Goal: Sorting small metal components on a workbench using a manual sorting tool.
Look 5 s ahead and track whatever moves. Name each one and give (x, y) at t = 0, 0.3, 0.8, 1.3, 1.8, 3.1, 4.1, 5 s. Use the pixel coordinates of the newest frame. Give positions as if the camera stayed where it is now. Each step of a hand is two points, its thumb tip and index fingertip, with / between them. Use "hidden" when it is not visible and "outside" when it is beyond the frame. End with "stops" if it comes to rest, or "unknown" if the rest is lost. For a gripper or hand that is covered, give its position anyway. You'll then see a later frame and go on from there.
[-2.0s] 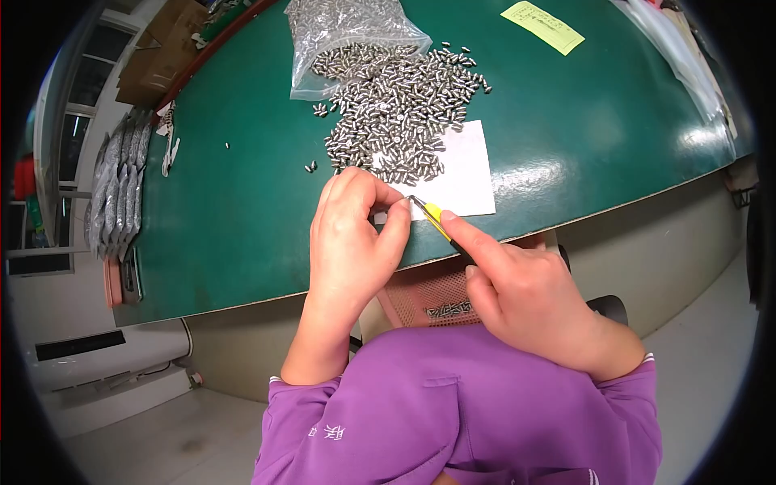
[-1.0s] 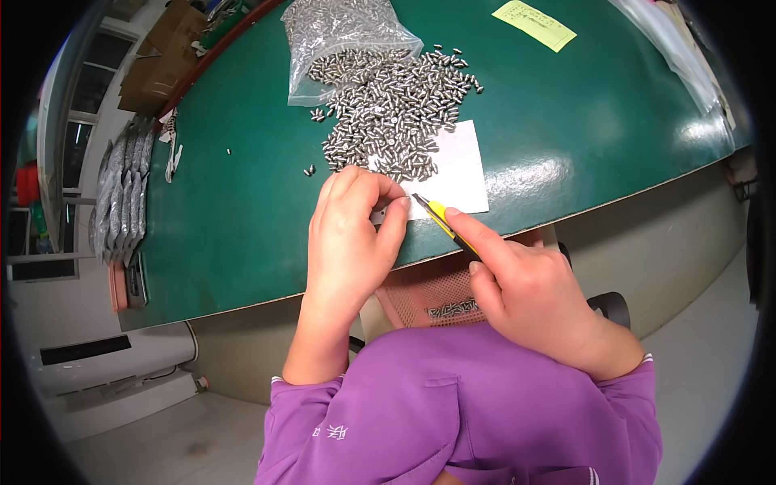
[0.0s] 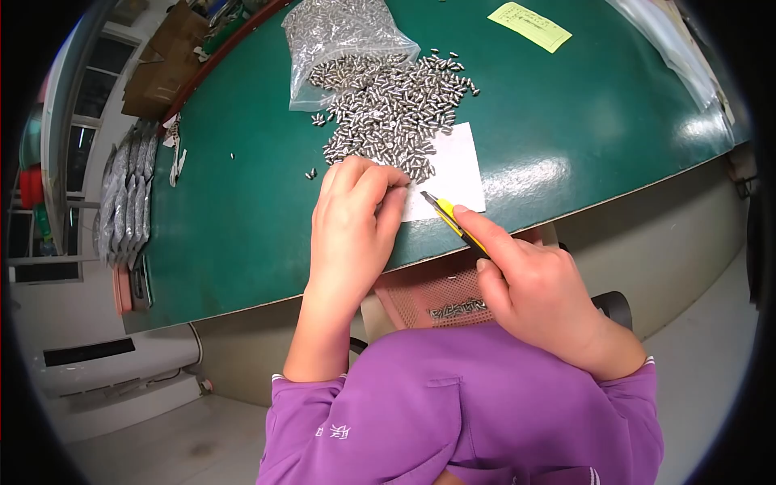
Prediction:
small metal pin: (409, 184) (408, 187) (415, 198) (438, 259) hidden hidden hidden hidden
small metal pin: hidden hidden hidden hidden hidden hidden (402, 198) (424, 239)
left hand: (401, 195)/(398, 187) (399, 191)/(395, 188) (400, 204)/(393, 204) (403, 222)/(396, 220) (390, 204)/(388, 197) (396, 203)/(389, 201) (394, 204)/(386, 202) (401, 217)/(396, 211)
right hand: (485, 265)/(463, 211) (481, 264)/(459, 210) (484, 269)/(452, 214) (484, 260)/(460, 209) (480, 262)/(454, 209) (471, 268)/(445, 208) (474, 263)/(450, 206) (481, 261)/(458, 206)

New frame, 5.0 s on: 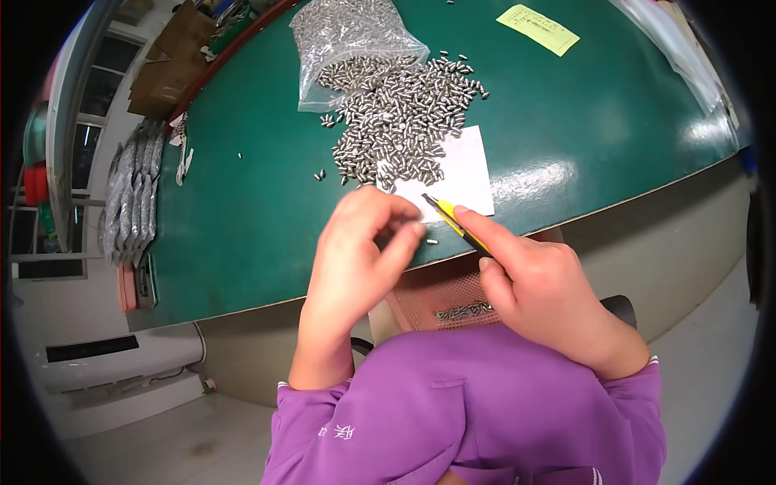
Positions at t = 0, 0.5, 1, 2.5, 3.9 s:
yellow and black utility knife: (455, 221) (452, 219) (442, 220) (439, 225) (430, 225)
left hand: (408, 219)/(404, 213) (397, 205)/(393, 199) (397, 206)/(392, 203) (399, 214)/(385, 209) (395, 212)/(383, 221)
right hand: (487, 264)/(465, 209) (486, 262)/(463, 209) (477, 264)/(451, 210) (475, 269)/(450, 218) (477, 277)/(437, 225)

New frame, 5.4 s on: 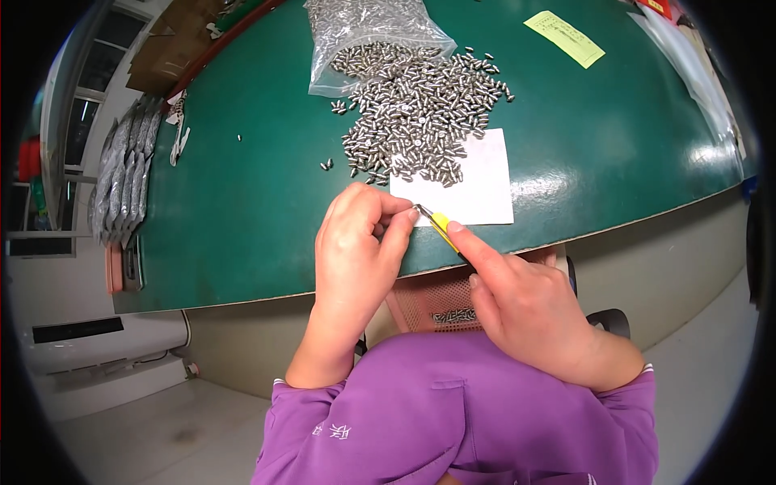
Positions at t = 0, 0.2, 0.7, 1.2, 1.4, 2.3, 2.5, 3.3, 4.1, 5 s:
yellow and black utility knife: (445, 229) (446, 229) (446, 229) (444, 227) (444, 227) (465, 235) (466, 236) (459, 229) (450, 227) (484, 178)
left hand: (404, 210)/(398, 209) (405, 210)/(397, 212) (408, 213)/(397, 217) (408, 213)/(397, 217) (408, 212)/(398, 216) (407, 187)/(395, 182) (406, 207)/(401, 204) (413, 218)/(407, 212) (414, 215)/(408, 215) (421, 243)/(413, 210)
right hand: (483, 285)/(454, 226) (483, 287)/(452, 227) (489, 284)/(456, 228) (488, 282)/(453, 228) (476, 284)/(452, 223) (491, 284)/(478, 218) (494, 288)/(475, 223) (496, 289)/(465, 226) (501, 288)/(458, 226) (512, 196)/(501, 168)

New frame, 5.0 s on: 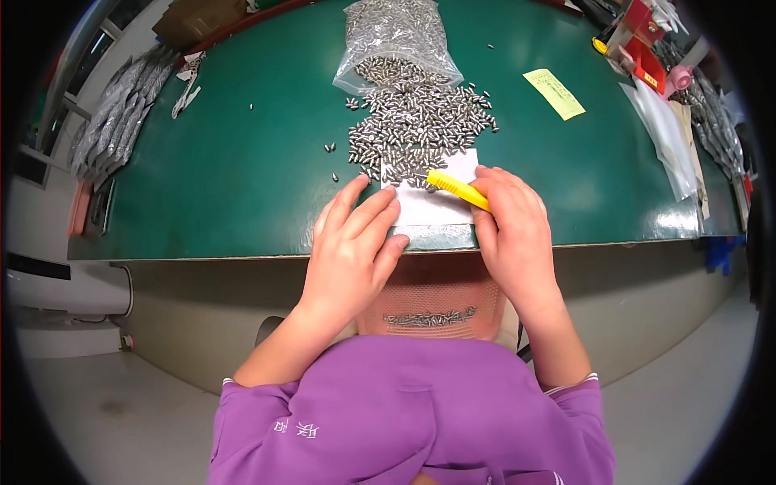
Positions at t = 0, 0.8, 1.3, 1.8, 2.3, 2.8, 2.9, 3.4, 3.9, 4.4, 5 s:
yellow and black utility knife: (461, 190) (481, 201) (523, 171) (561, 194) (442, 245) (427, 241) (426, 240) (424, 242) (433, 244) stops
small metal pin: hidden hidden hidden hidden hidden hidden hidden hidden (388, 184) (402, 218) (409, 256)
left hand: (395, 237)/(394, 206) (390, 219)/(351, 147) (368, 199)/(348, 141) (362, 186)/(360, 180) (397, 219)/(395, 214) (394, 223)/(391, 218) (396, 223)/(391, 220) (397, 233)/(394, 228) (380, 190)/(375, 186) (391, 223)/(386, 221) (392, 230)/(391, 220)
right hand: (481, 210)/(477, 184) (486, 222)/(478, 189) (501, 195)/(499, 176) (549, 211)/(532, 193) (461, 282)/(447, 224) (447, 277)/(430, 221) (446, 278)/(430, 222) (451, 288)/(429, 233) (456, 289)/(436, 235) (447, 282)/(425, 227) (454, 282)/(431, 229)

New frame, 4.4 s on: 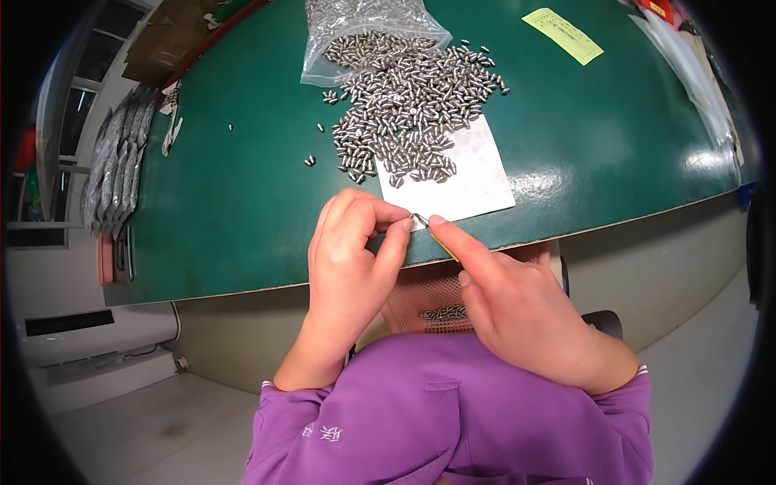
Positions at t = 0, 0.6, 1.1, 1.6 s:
small metal pin: (413, 216) (428, 261) hidden hidden

